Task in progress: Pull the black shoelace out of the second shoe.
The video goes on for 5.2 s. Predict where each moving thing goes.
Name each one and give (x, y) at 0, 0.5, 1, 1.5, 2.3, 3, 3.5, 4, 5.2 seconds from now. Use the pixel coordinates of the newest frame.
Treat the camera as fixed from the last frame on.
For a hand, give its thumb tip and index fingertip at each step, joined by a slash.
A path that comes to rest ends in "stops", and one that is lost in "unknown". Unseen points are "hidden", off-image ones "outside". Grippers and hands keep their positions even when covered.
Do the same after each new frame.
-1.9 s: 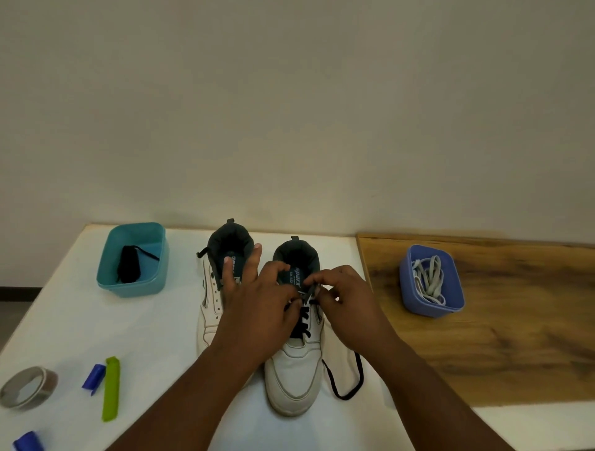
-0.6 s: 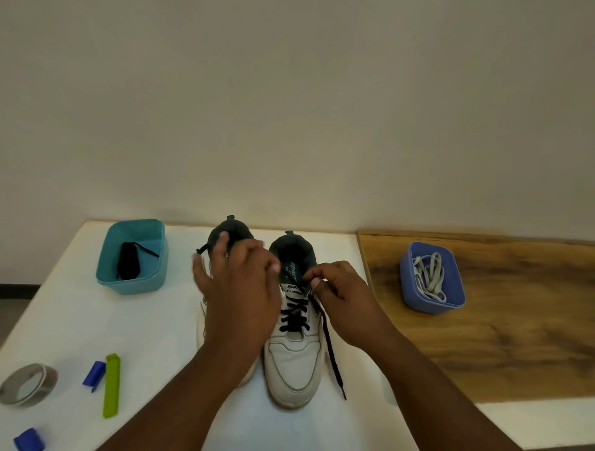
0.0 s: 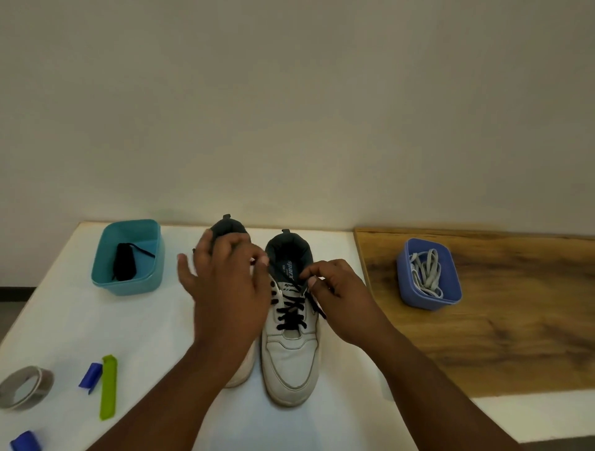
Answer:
left hand: (258, 261)/(260, 261) (287, 284)/(285, 287) (238, 236)/(248, 267) (271, 295)/(274, 284) (259, 284)/(275, 281) (260, 280)/(273, 276) (264, 280)/(275, 275) (245, 297)/(273, 277) (277, 285)/(278, 288)
right hand: (313, 277)/(301, 275) (313, 278)/(301, 275) (308, 277)/(304, 275) (286, 291)/(281, 281) (307, 282)/(303, 284) (339, 267)/(336, 264) (338, 261)/(330, 265) (303, 278)/(297, 278) (321, 285)/(308, 285)

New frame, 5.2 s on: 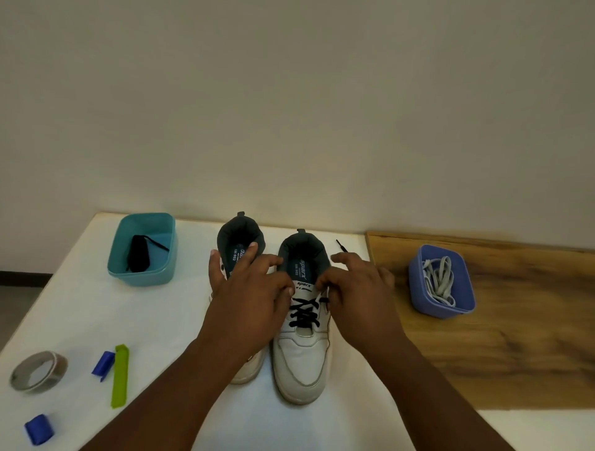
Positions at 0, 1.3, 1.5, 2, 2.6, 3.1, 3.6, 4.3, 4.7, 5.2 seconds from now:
black shoelace: (304, 312) (297, 316) (308, 315) (307, 313) (308, 313) (311, 313) (322, 307) (302, 315) (305, 315) (311, 310)
left hand: (288, 285)/(289, 289) (274, 284)/(283, 280) (277, 285)/(284, 282) (275, 284)/(284, 282) (274, 279)/(284, 281) (276, 279)/(287, 282) (277, 281)/(286, 275) (286, 290)/(284, 291) (302, 303)/(294, 300) (305, 300)/(300, 288)
right hand: (331, 288)/(318, 287) (298, 292)/(294, 301) (331, 277)/(324, 274) (362, 271)/(359, 267) (357, 271)/(355, 259) (370, 262)/(362, 267) (386, 265)/(377, 270) (319, 281)/(306, 276) (326, 280)/(304, 275) (332, 281)/(308, 271)

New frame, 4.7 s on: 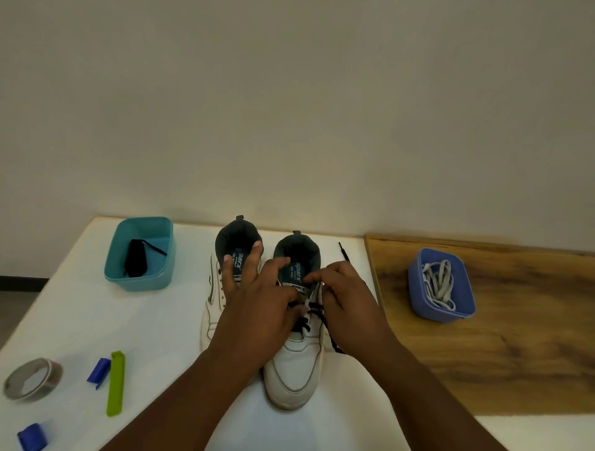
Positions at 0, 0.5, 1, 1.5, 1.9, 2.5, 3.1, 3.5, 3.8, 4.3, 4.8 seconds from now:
left hand: (304, 307)/(295, 303) (306, 303)/(301, 292) (285, 279)/(287, 253) (225, 243)/(232, 242) (229, 237)/(243, 269) (288, 301)/(285, 304) (306, 310)/(298, 314) (288, 300)/(284, 303) (300, 306)/(295, 308) (299, 305)/(295, 307) (296, 301)/(294, 304)
right hand: (328, 283)/(306, 278) (333, 285)/(309, 274) (333, 283)/(307, 273) (329, 282)/(308, 274) (309, 286)/(307, 273) (332, 290)/(318, 288) (323, 283)/(311, 279) (320, 288)/(316, 288) (317, 286)/(313, 279) stops

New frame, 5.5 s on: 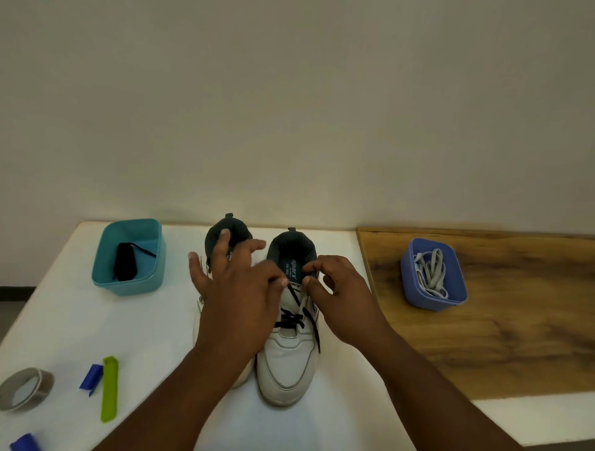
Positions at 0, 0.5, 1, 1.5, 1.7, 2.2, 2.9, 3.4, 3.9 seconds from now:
black shoelace: (291, 318) (281, 318) (280, 318) (264, 348) (275, 319) (280, 323) (281, 313) stops
left hand: (280, 281)/(280, 283) (252, 238)/(259, 237) (262, 244)/(289, 235) (247, 248)/(254, 275) (271, 320)/(265, 341) (270, 296)/(284, 268) (261, 281)/(274, 275) (245, 292)/(271, 272) (250, 293)/(272, 273)
right hand: (307, 278)/(303, 268) (292, 287)/(290, 258) (282, 278)/(274, 283) (304, 283)/(292, 266) (290, 291)/(286, 275) (283, 308)/(279, 308) (314, 278)/(310, 280) (329, 266)/(322, 271) (366, 250)/(360, 258)

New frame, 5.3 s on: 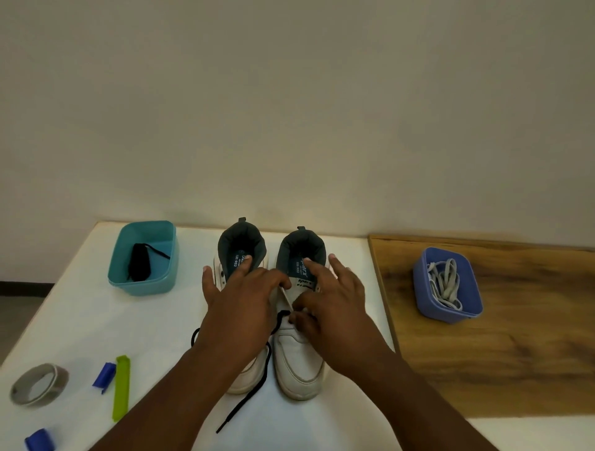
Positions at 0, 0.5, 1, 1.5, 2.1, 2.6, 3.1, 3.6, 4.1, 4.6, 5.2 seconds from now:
black shoelace: (282, 318) (302, 312) (310, 309) (314, 309) (299, 310) (309, 308) (285, 313) (339, 318) (332, 330) (322, 337) (321, 335)
left hand: (269, 295)/(286, 276) (267, 304)/(285, 287) (263, 294)/(282, 282) (263, 298)/(282, 285) (266, 295)/(282, 280) (267, 292)/(282, 277) (262, 291)/(279, 280) (276, 287)/(282, 277) (298, 295)/(296, 285) (310, 309)/(297, 306) (299, 298)/(293, 302)
right hand: (292, 310)/(292, 314) (327, 290)/(324, 294) (364, 276)/(359, 277) (359, 270)/(352, 269) (324, 290)/(317, 273) (339, 274)/(333, 257) (295, 308)/(289, 306) (385, 253)/(374, 251) (335, 299)/(335, 293) (327, 300)/(313, 293) (324, 302)/(308, 292)

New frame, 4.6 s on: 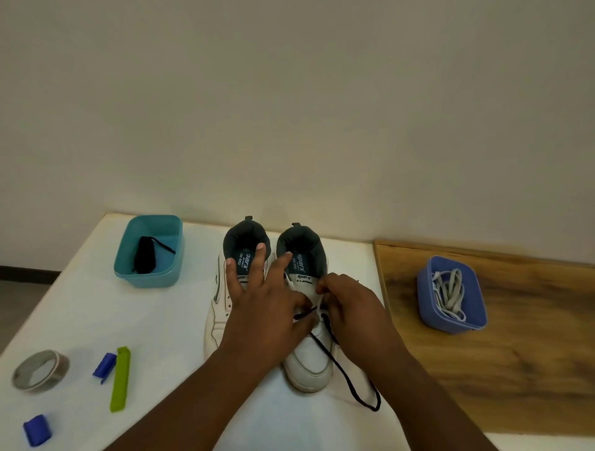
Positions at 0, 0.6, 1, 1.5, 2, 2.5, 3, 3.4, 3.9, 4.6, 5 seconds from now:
black shoelace: (325, 339) (325, 338) (324, 337) (324, 337) (323, 334) (321, 329) (308, 312) (303, 312) (314, 346) (289, 336) (288, 337)
left hand: (315, 311)/(301, 307) (304, 299)/(298, 303) (307, 310)/(298, 305) (308, 306)/(303, 298) (291, 290)/(298, 272) (309, 309)/(305, 304) (222, 245)/(235, 238) (261, 264)/(266, 288) (287, 297)/(280, 309) (276, 303)/(290, 296) (279, 299)/(291, 294)
right hand: (332, 302)/(318, 295) (329, 304)/(314, 294) (327, 301)/(312, 296) (329, 306)/(313, 299) (328, 301)/(312, 295) (329, 304)/(310, 296) (333, 302)/(316, 292) (314, 293)/(309, 289) (301, 312)/(292, 305) (323, 303)/(318, 310) (304, 307)/(304, 308)

